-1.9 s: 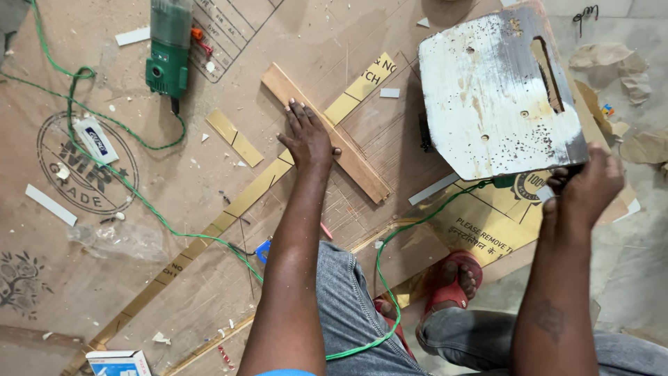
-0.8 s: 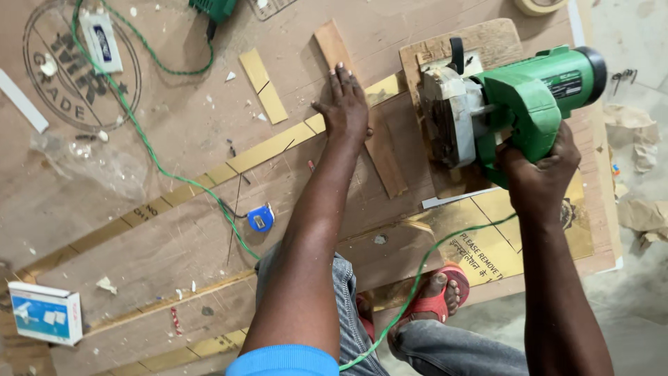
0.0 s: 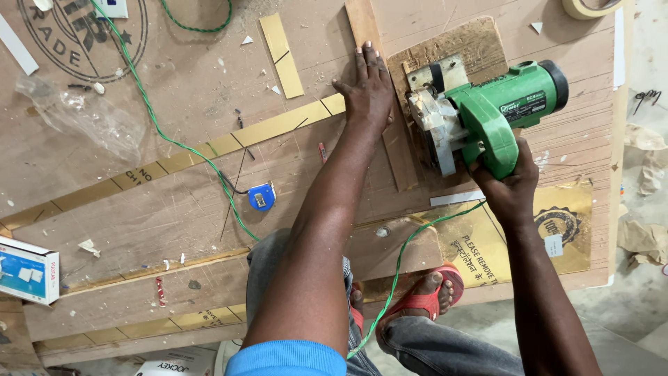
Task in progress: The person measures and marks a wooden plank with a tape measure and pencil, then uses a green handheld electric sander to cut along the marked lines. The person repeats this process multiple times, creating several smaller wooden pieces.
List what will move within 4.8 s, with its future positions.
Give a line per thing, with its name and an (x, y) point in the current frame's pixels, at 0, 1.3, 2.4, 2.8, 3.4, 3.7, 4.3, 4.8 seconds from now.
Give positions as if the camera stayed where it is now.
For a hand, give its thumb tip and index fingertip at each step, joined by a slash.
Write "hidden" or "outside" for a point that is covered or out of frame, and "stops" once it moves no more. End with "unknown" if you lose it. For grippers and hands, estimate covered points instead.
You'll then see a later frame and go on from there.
green electric saw with white base plate: (480, 113) (469, 110) (466, 88) (462, 73) (458, 38) (501, 60) (621, 137) (604, 135)
wooden plank: (382, 92) (381, 87) (387, 102) (386, 100) (386, 95) (387, 94) (391, 79) (393, 73)
left hand: (387, 123)/(376, 56) (375, 94)/(376, 55) (363, 99)/(382, 64) (378, 123)/(380, 63) (392, 117)/(382, 52) (392, 100)/(382, 49) (395, 103)/(387, 34) (430, 70)/(424, 25)
right hand: (474, 163)/(492, 144) (460, 166)/(462, 156) (458, 140)/(461, 136) (455, 121)/(458, 116) (450, 87)/(457, 68) (513, 84)/(538, 48) (604, 196)/(590, 187) (585, 189)/(574, 175)

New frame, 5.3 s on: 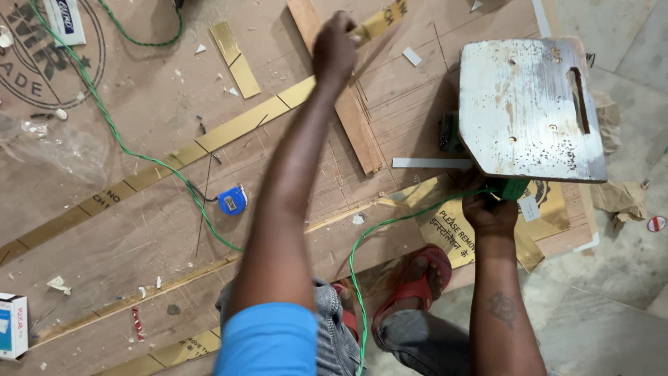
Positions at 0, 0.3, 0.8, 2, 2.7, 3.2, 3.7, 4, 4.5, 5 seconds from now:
green electric saw with white base plate: (527, 117) (501, 127) stops
wooden plank: (334, 84) (334, 84) (334, 84) (334, 84) (376, 78) (370, 85) (371, 92) (361, 89) (362, 90) (350, 95)
blue tape measure: (232, 201) (232, 201) (232, 201) (232, 201) (232, 201) (232, 201) (232, 201) (232, 201) (244, 228) (265, 204)
short gold laminate piece with lettering: (380, 22) (315, 123) (235, 160) (123, 142) (130, 132) (141, 123) (88, 176) outside outside outside
left hand: (356, 38)/(350, 33) (294, 144)/(289, 138) (239, 191)/(243, 190) (139, 177)/(129, 170) (221, 205)/(214, 212) (161, 155)/(149, 151) (100, 199)/(116, 204) (4, 210)/outside (240, 242)/(219, 222) (256, 222)/(254, 197)
right hand: (505, 174)/(492, 166) (482, 206)/(467, 210) (391, 221)/(393, 230) (340, 199)/(352, 185) (351, 173)/(365, 143) (353, 184)/(369, 150) (360, 178)/(376, 141) (358, 178)/(369, 143) (363, 177)/(376, 144) (278, 204)/(296, 199)

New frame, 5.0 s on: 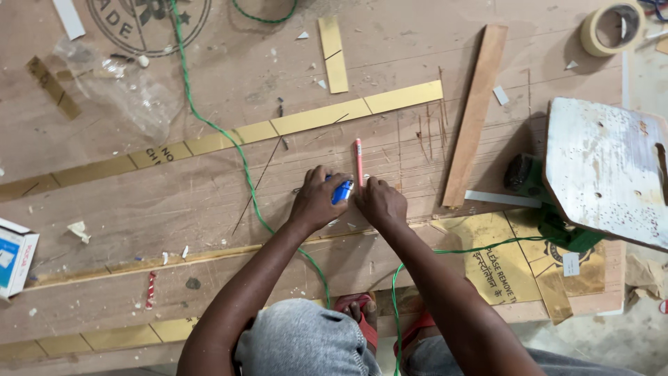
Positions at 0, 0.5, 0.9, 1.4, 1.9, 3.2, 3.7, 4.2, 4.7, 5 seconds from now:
blue tape measure: (339, 190) (375, 181) (383, 155) (326, 122) (295, 108) (329, 106) (335, 103) (335, 100) (325, 99) (321, 99)
pink pencil: (359, 165) (415, 177) (415, 147) (414, 107) (452, 100) (388, 96) (390, 96) (391, 93) stops
left hand: (343, 201)/(348, 176) (373, 194)/(371, 162) (382, 170)/(375, 133) (333, 128)/(326, 128) (299, 109)/(293, 110) (327, 108)/(323, 108) (331, 108)/(330, 106) (334, 105)/(329, 104) (326, 106)/(319, 102) (324, 107)/(317, 102)
right hand: (355, 192)/(371, 192) (390, 191)/(388, 186) (389, 163)/(385, 155) (415, 131)/(408, 131) (439, 127)/(445, 104) (403, 129)/(403, 107) stops

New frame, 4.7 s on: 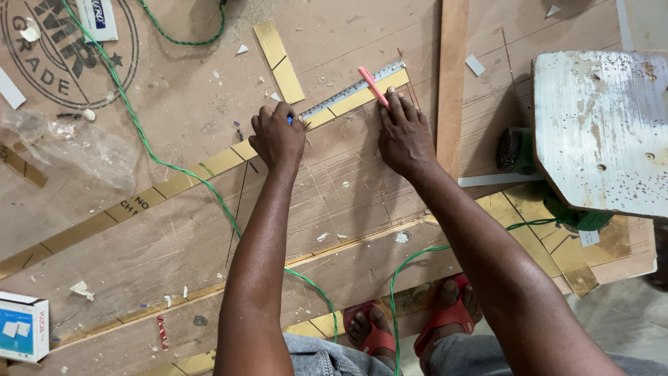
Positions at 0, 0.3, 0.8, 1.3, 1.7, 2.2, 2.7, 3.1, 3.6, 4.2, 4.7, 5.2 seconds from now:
pink pencil: (374, 87) (374, 86) (374, 86) (378, 84) (428, 73) (386, 100) (361, 106) stops
right hand: (387, 130)/(386, 101) (386, 129)/(385, 99) (385, 128)/(386, 101) (387, 124)/(386, 97) (431, 89)/(422, 80) (357, 104)/(362, 107) (327, 111)/(337, 109) stops

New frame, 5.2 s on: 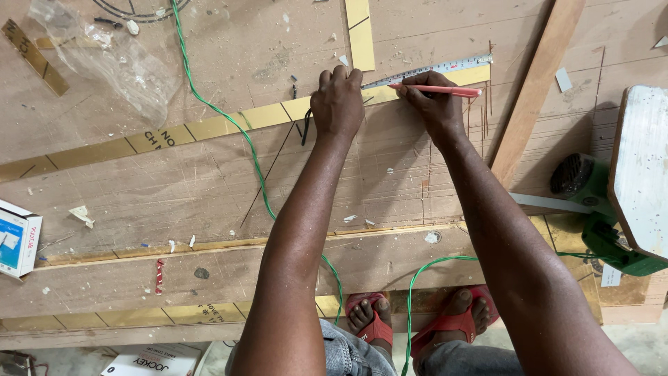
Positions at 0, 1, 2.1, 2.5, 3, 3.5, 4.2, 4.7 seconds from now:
pink pencil: (434, 89) (434, 86) (461, 132) stops
right hand: (399, 86)/(406, 87) (399, 86)/(408, 86) (460, 129)/(457, 103) stops

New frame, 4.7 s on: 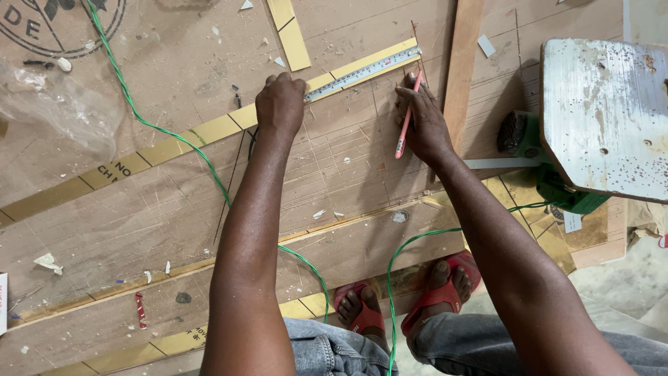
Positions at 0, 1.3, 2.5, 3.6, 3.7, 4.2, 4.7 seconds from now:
pink pencil: (408, 115) (439, 79) (385, 87) (372, 90) stops
right hand: (403, 118)/(398, 89) (427, 67)/(426, 55) (350, 94)/(357, 92) (342, 93)/(347, 91) stops

